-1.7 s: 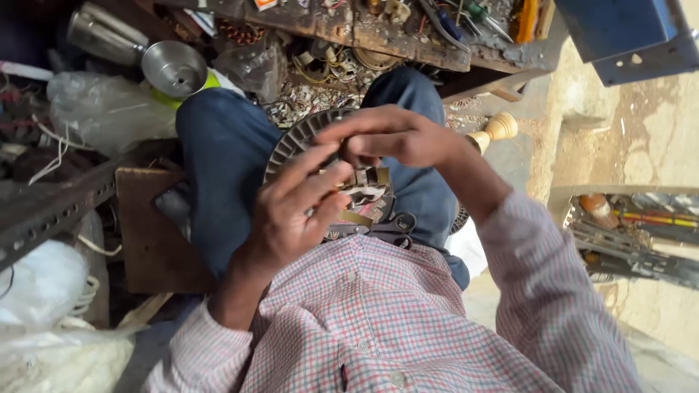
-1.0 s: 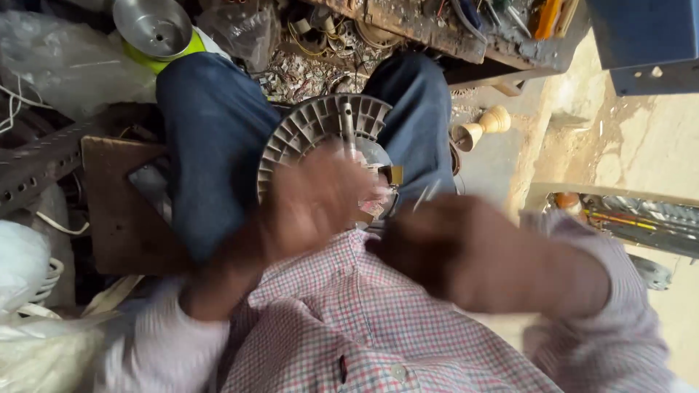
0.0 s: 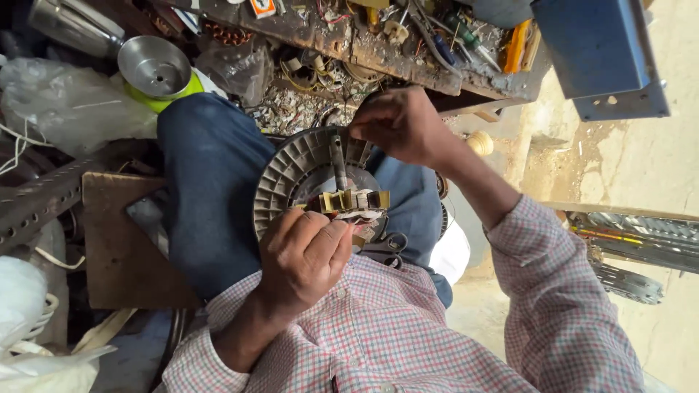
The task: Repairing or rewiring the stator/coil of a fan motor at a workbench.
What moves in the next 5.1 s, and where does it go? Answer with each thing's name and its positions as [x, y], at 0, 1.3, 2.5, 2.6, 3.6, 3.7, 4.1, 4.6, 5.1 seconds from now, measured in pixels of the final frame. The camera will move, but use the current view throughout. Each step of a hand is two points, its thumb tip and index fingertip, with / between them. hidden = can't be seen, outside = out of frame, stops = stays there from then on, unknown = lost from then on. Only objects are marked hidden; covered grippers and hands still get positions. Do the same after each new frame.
fan motor stator with shaft: [344, 202] [349, 196] [361, 199] [342, 200] [347, 195] [351, 196] [349, 197] [368, 188] [347, 198]
left hand: [350, 225]/[342, 219] [341, 206]/[338, 197] [351, 217]/[343, 195] [302, 207]/[298, 180] [172, 210]/[106, 201] [181, 205]/[106, 196] [189, 163]/[165, 140] [366, 199]/[357, 190] [378, 235]/[365, 226]
right hand: [356, 131]/[354, 127] [358, 222]/[357, 193] [379, 165]/[353, 146] [357, 166]/[330, 163] [348, 177]/[334, 179] [349, 177]/[335, 181] [348, 180]/[335, 180] [358, 170]/[354, 161] [358, 197]/[361, 176]

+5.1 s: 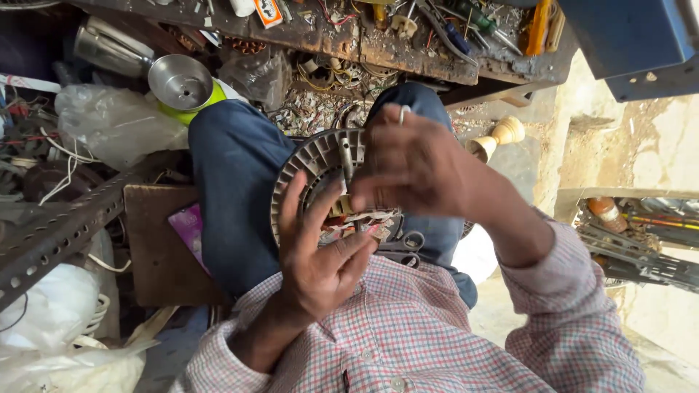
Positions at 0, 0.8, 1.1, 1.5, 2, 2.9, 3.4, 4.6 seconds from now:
left hand: [379, 246]/[365, 238] [354, 230]/[345, 223] [356, 195]/[346, 180] [351, 191]/[338, 191] [329, 219]/[323, 215] [388, 236]/[377, 198] [384, 163]/[351, 160] [355, 239]/[336, 211]
right hand: [354, 211]/[356, 191] [372, 151]/[366, 145] [395, 256]/[396, 251] [394, 128]/[385, 122] [360, 145]/[352, 143] [409, 122]/[413, 119] [402, 107]/[405, 109] [387, 116]/[386, 114]

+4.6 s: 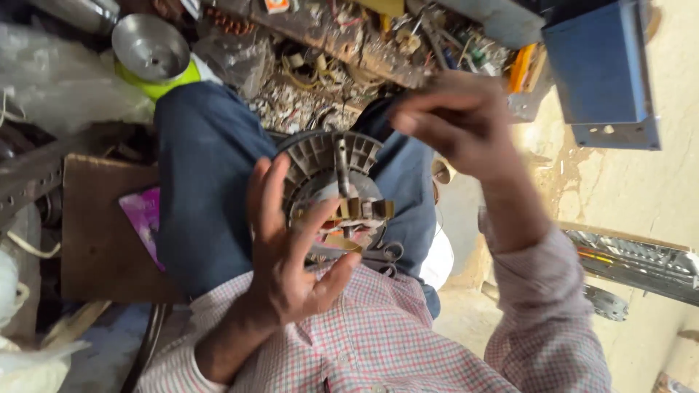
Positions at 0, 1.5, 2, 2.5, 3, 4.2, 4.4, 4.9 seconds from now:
fan motor stator with shaft: [347, 211] [357, 191] [359, 181] [351, 201] [347, 205] stops
thin copper winding wire: [390, 122] hidden [370, 124] [389, 127] [389, 121] hidden hidden hidden
left hand: [349, 244]/[335, 212] [328, 185]/[310, 148] [361, 153]/[356, 124] [337, 187]/[348, 188] [364, 161]/[349, 156] [349, 224]/[346, 224] [378, 156]/[364, 149] [341, 229]/[345, 216]
right hand: [403, 122]/[402, 120] [361, 180]/[340, 183] [380, 114]/[380, 102] [405, 118]/[405, 111] [394, 113]/[400, 110] [359, 151]/[355, 148] [422, 136]/[421, 131] [445, 269]/[443, 252]

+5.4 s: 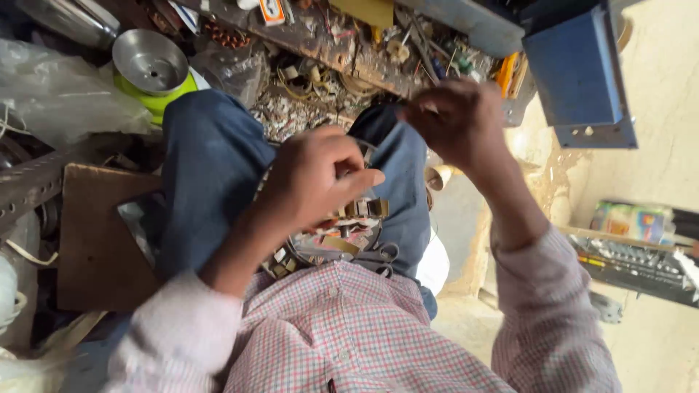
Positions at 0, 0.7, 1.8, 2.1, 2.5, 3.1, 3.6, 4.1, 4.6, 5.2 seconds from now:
fan motor stator with shaft: [349, 212] [344, 206] [366, 208] [369, 215] [357, 208] stops
thin copper winding wire: hidden hidden hidden hidden hidden [390, 133] [339, 173] hidden hidden hidden
left hand: [376, 178]/[350, 172] [351, 217]/[333, 160] [359, 215]/[365, 201] [359, 224]/[366, 211] [278, 174]/[277, 154] [363, 253]/[364, 245] [367, 196]/[363, 190] [367, 172]/[360, 164] [372, 165]/[351, 158] [393, 226]/[389, 206]
right hand: [401, 110]/[413, 110] [381, 149]/[380, 126] [374, 215]/[380, 203] [378, 223]/[383, 209] [357, 192]/[337, 193] [376, 227]/[374, 219] [378, 281]/[377, 277] [389, 270]/[378, 261] [401, 174]/[398, 172] [422, 205]/[425, 199]

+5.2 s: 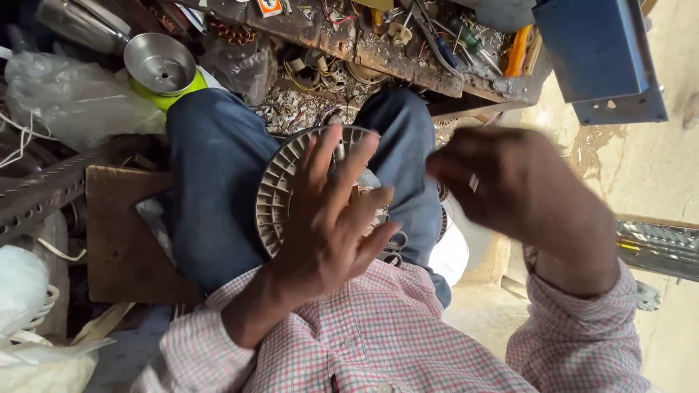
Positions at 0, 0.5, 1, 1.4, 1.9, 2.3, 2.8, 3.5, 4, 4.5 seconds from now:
thin copper winding wire: hidden [356, 110] [321, 176] [393, 144] hidden hidden hidden hidden hidden hidden
left hand: [393, 217]/[387, 196] [358, 228]/[349, 223] [319, 179]/[310, 168] [375, 157]/[362, 152] [353, 226]/[347, 219] [363, 188]/[351, 183] [366, 166]/[359, 160] [385, 237]/[376, 228] [361, 175]/[354, 166] [387, 175]/[364, 172]
right hand: [417, 194]/[421, 188] [365, 103]/[363, 100] [359, 167]/[331, 168] [404, 147]/[402, 144] [365, 141]/[361, 141] [385, 302]/[401, 288] [388, 248]/[396, 249] [393, 120]/[393, 117] [400, 207]/[396, 205] [393, 136]/[391, 131]

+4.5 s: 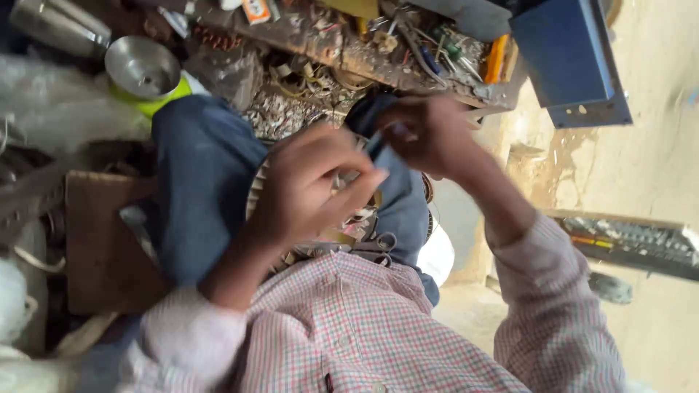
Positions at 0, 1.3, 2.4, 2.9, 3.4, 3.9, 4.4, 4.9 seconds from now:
thin copper winding wire: hidden [375, 161] hidden hidden hidden [356, 209] hidden hidden
left hand: [380, 176]/[359, 174] [347, 228]/[347, 217] [316, 206]/[304, 186] [371, 232]/[368, 197] [376, 170]/[351, 164] [352, 232]/[345, 225] [356, 173]/[342, 165] [351, 171]/[337, 172]
right hand: [383, 139]/[382, 135] [405, 124]/[408, 121] [395, 172]/[351, 162] [361, 200]/[357, 198] [392, 134]/[400, 132] [367, 218]/[363, 209] [396, 180]/[391, 174] [372, 124]/[371, 119]

